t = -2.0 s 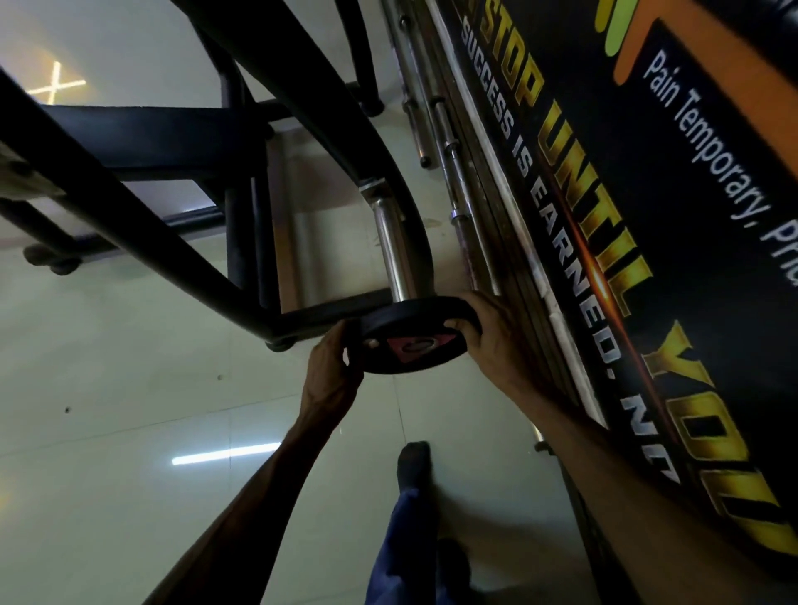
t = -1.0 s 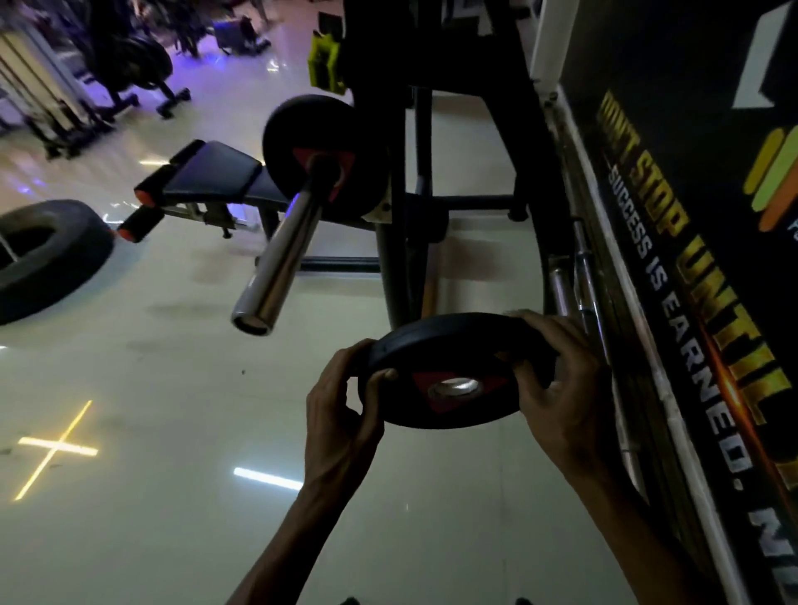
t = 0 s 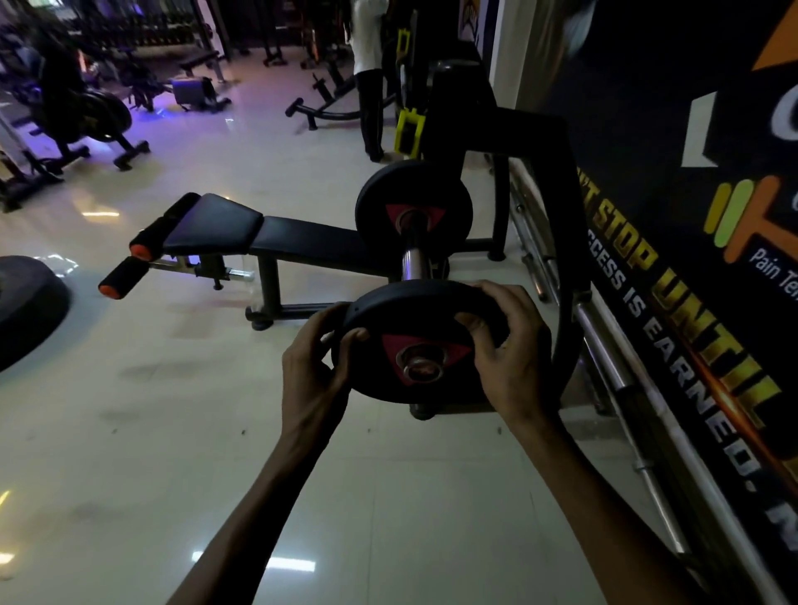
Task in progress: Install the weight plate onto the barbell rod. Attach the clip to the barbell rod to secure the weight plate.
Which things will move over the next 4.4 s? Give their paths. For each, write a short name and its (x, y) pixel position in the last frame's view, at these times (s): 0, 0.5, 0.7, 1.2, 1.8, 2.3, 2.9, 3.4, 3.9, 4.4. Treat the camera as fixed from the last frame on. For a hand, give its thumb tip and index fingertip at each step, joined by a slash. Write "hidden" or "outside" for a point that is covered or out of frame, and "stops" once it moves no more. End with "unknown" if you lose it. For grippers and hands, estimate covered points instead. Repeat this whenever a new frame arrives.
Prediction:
black weight plate with red triangle: (420, 346) (411, 291) (406, 258) (409, 236) (422, 238) (420, 236) (416, 223) stops
yellow barbell clip: (409, 132) (409, 132) (409, 132) (409, 132) (406, 125) (373, 101) (390, 260) (409, 376) (422, 390) (414, 316)
left hand: (358, 328)/(348, 306) (393, 265)/(363, 226) (395, 226)/(367, 190) (388, 219)/(374, 171) (385, 203)/(378, 170) (375, 182)/(365, 165) (362, 258)/(367, 237) (377, 388)/(381, 354) (396, 408)/(392, 365) (393, 330)/(385, 303)
right hand: (463, 307)/(474, 283) (418, 259)/(443, 211) (418, 222)/(438, 177) (413, 185)/(428, 157) (380, 131)/(405, 139) (371, 102)/(388, 102) (404, 244)/(410, 227) (438, 381)/(439, 335) (454, 405)/(453, 352) (445, 325)/(447, 294)

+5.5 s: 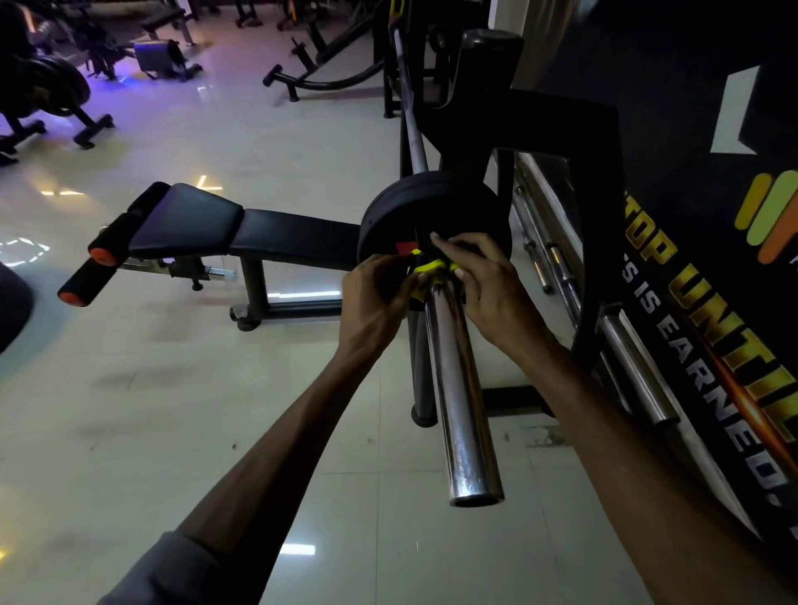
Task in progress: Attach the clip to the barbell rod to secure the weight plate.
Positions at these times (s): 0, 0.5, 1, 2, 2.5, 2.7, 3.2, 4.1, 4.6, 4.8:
right hand: (470, 273)/(440, 234) (464, 271)/(458, 247) (461, 271)/(458, 250) (317, 375)/(328, 316) (34, 425)/(58, 374) outside outside outside outside outside

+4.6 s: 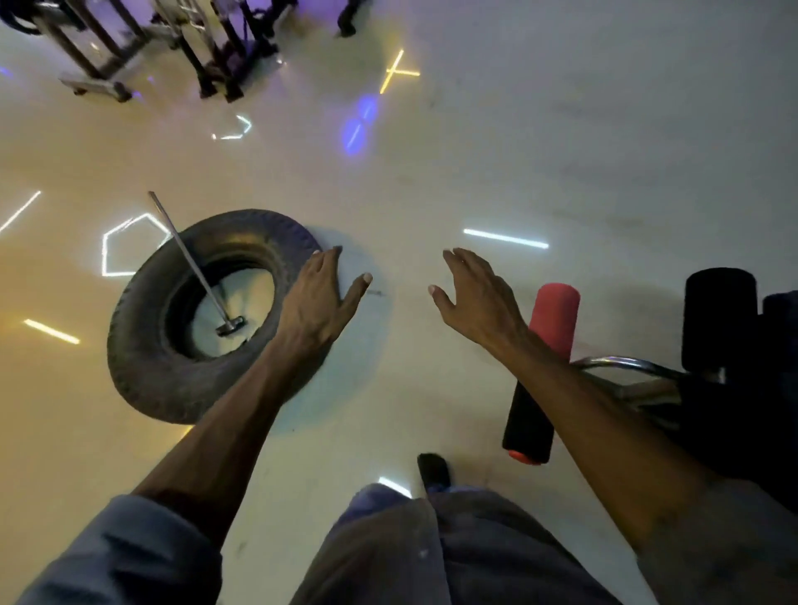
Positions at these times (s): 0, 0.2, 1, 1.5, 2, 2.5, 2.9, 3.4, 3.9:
left hand: (367, 273)/(335, 246) (395, 182)/(372, 160) outside outside outside outside outside outside outside
right hand: (437, 288)/(452, 253) (456, 199)/(474, 173) outside outside outside outside outside outside outside

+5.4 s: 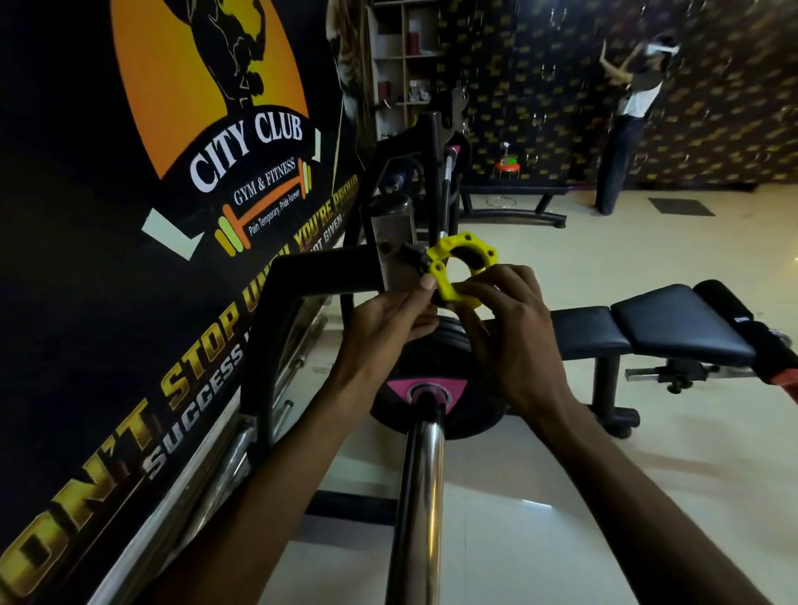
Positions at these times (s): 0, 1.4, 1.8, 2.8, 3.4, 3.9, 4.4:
yellow barbell clip: (460, 268) outside (423, 601) (430, 403) (430, 400) (430, 396) (427, 393)
left hand: (427, 284)/(439, 294) outside outside (402, 412)/(399, 386) (402, 411)/(417, 367) (404, 409)/(402, 379) (405, 414)/(402, 392)
right hand: (458, 312)/(457, 289) outside outside (444, 424)/(443, 390) (441, 432)/(438, 385) (443, 427)/(437, 400) (438, 425)/(435, 399)

